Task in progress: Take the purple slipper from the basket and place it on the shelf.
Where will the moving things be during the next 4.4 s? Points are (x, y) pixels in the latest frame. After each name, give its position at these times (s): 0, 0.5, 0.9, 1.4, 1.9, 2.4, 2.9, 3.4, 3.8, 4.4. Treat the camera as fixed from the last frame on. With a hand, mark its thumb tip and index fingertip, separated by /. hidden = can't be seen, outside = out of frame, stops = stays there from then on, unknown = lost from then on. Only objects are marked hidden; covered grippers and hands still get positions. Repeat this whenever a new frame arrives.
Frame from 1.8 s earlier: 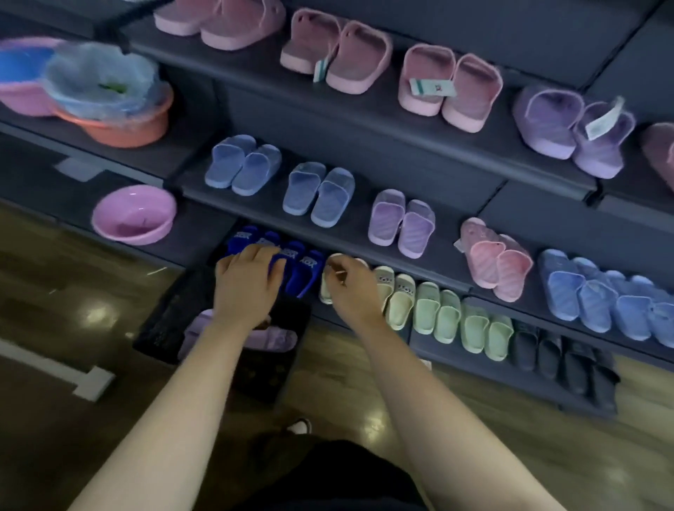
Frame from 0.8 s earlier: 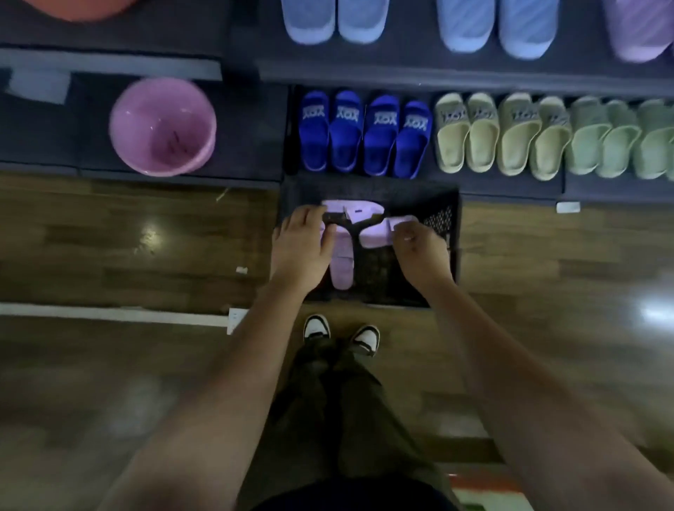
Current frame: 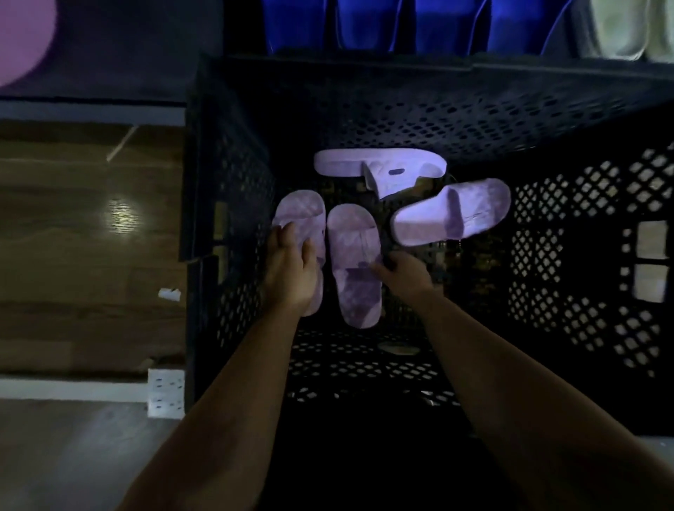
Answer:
purple quilted slipper: (301, 248) (300, 248) (318, 258) (319, 261) (338, 251) hidden hidden hidden hidden hidden
purple quilted slipper: (356, 264) (354, 265) (372, 255) (370, 254) (467, 267) hidden hidden hidden hidden hidden
left hand: (307, 239)/(289, 222) (300, 242)/(275, 225) (311, 245)/(286, 232) (308, 247)/(291, 249) (309, 221)/(266, 209) unknown
right hand: (370, 262)/(382, 276) (356, 260)/(379, 261) (377, 253)/(399, 245) (376, 251)/(391, 239) (487, 242)/(501, 212) unknown

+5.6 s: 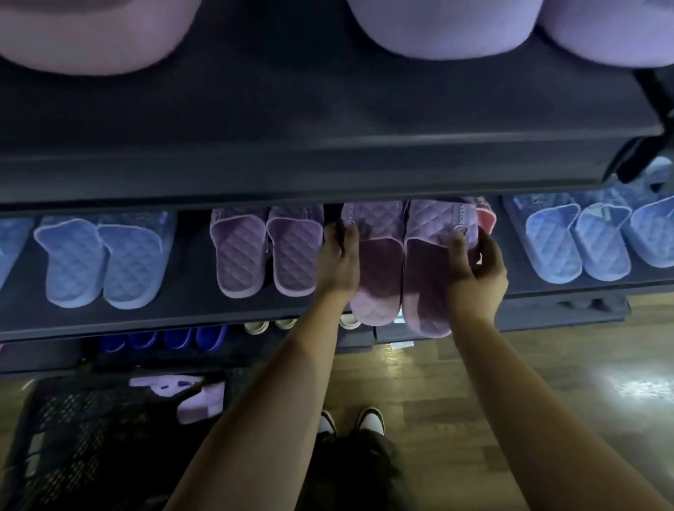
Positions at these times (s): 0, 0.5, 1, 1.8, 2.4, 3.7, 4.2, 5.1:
purple quilted slipper: (374, 258) (343, 245) (291, 240) (303, 233) (302, 244) stops
purple quilted slipper: (434, 261) (397, 243) (342, 237) (354, 229) stops
purple quilted slipper: (202, 402) (202, 402) (202, 402) (202, 402) (202, 402) (202, 402) (202, 402) (218, 404)
left hand: (351, 225)/(350, 225) (316, 222)/(314, 216) (268, 220)/(266, 219) (283, 213)/(268, 205) (247, 281)/(240, 260) outside/(16, 501) (112, 432)/(118, 415) (146, 403)/(146, 391)
right hand: (457, 233)/(464, 231) (405, 218)/(428, 209) (350, 212)/(362, 205) (368, 211)/(370, 208) (308, 278)/(314, 257) (79, 510)/(96, 489) (173, 428)/(188, 416) (216, 412)/(242, 394)

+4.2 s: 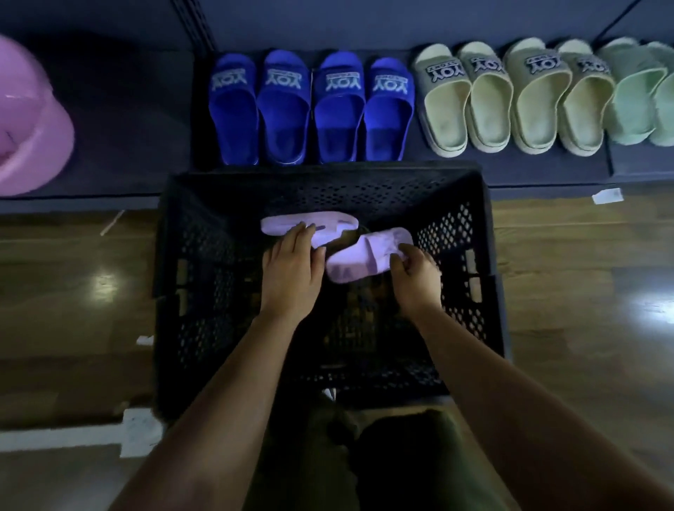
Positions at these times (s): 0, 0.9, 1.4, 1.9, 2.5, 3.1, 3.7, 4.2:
purple slipper with label: (312, 224) (313, 232) (318, 237) (311, 271) (315, 272) (314, 269) (401, 206) hidden
purple quilted slipper: (368, 255) (383, 260) (383, 258) (374, 279) (361, 276) (354, 268) outside hidden
left hand: (318, 249)/(311, 231) (309, 241)/(301, 228) (315, 237)/(303, 222) (304, 266)/(300, 266) (308, 260)/(295, 266) (308, 249)/(304, 253) outside/(342, 110) unknown
right hand: (395, 257)/(401, 246) (389, 266)/(417, 246) (387, 267)/(411, 246) (378, 278)/(391, 250) (366, 274)/(379, 242) (357, 249)/(366, 234) outside unknown

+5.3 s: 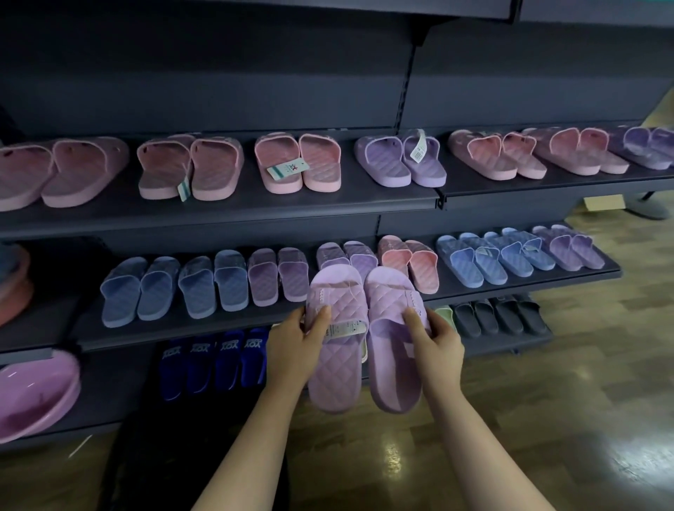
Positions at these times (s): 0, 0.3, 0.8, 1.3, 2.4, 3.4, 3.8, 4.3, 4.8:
purple slipper with label: (337, 337) (349, 322) (473, 253) (491, 170) (452, 147) (426, 146) (431, 143) (430, 155) (437, 148)
purple quilted slipper: (395, 337) (407, 325) (542, 249) (554, 158) (502, 129) (466, 134) (467, 135) (472, 141) (477, 135)
left hand: (328, 306)/(322, 322) (342, 294)/(334, 308) (469, 231)/(439, 234) (476, 151)/(462, 165) (435, 131)/(425, 141) (410, 130)/(395, 139) (412, 129)/(403, 141) (414, 136)/(404, 148) (421, 131)/(411, 131)
right hand: (409, 310)/(412, 326) (423, 301)/(425, 317) (535, 234)/(527, 242) (545, 146)/(537, 163) (488, 120)/(488, 134) (462, 126)/(463, 137) (465, 129)/(462, 141) (464, 132)/(463, 143) (465, 129)/(462, 124)

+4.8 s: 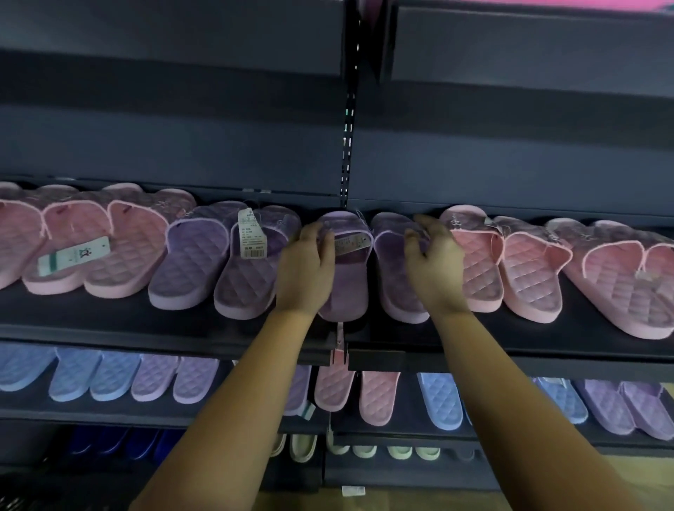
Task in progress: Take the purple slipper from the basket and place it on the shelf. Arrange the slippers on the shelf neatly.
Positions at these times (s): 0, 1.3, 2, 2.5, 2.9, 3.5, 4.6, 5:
purple slipper with label: (344, 264) (327, 263) stops
pink quilted slipper: (34, 237) (34, 237) (34, 237) (34, 237) (34, 237) (23, 235) (8, 236) (8, 236)
pink slipper with tag: (72, 243) (72, 243) (72, 243) (72, 243) (72, 243) (72, 243) (60, 232) (77, 229)
left hand: (329, 229)/(324, 222) outside outside outside outside outside (14, 294)/(33, 265) (63, 288)/(67, 262)
right hand: (413, 231)/(416, 218) outside outside outside outside outside (66, 292)/(103, 270) (92, 294)/(110, 272)

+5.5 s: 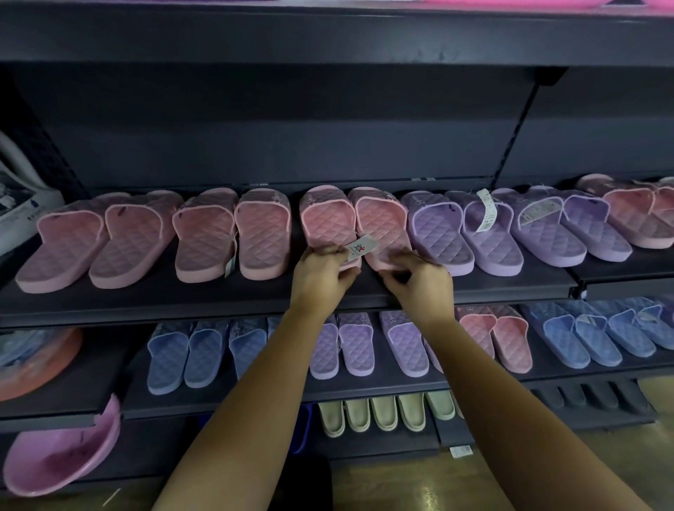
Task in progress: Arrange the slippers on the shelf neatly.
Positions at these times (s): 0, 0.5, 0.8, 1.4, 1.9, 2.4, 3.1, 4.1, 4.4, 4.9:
pink quilted slipper: (630, 212) (630, 212) (630, 212) (630, 212) (630, 212) (630, 212) (636, 207) (639, 215) (640, 221) (640, 221)
pink quilted slipper: (666, 205) (666, 205) (666, 205) (666, 205) (666, 205) (666, 205) outside outside stops
left hand: (355, 269)/(345, 252) (344, 274)/(338, 257) (415, 266)/(406, 247) (468, 267)/(448, 243) (565, 254)/(536, 235) (572, 261)/(556, 234) outside/(659, 225) outside outside outside
right hand: (385, 272)/(389, 258) (389, 270)/(392, 257) (476, 268)/(470, 254) (498, 268)/(493, 249) (604, 245)/(589, 236) (601, 256)/(594, 243) outside outside outside outside

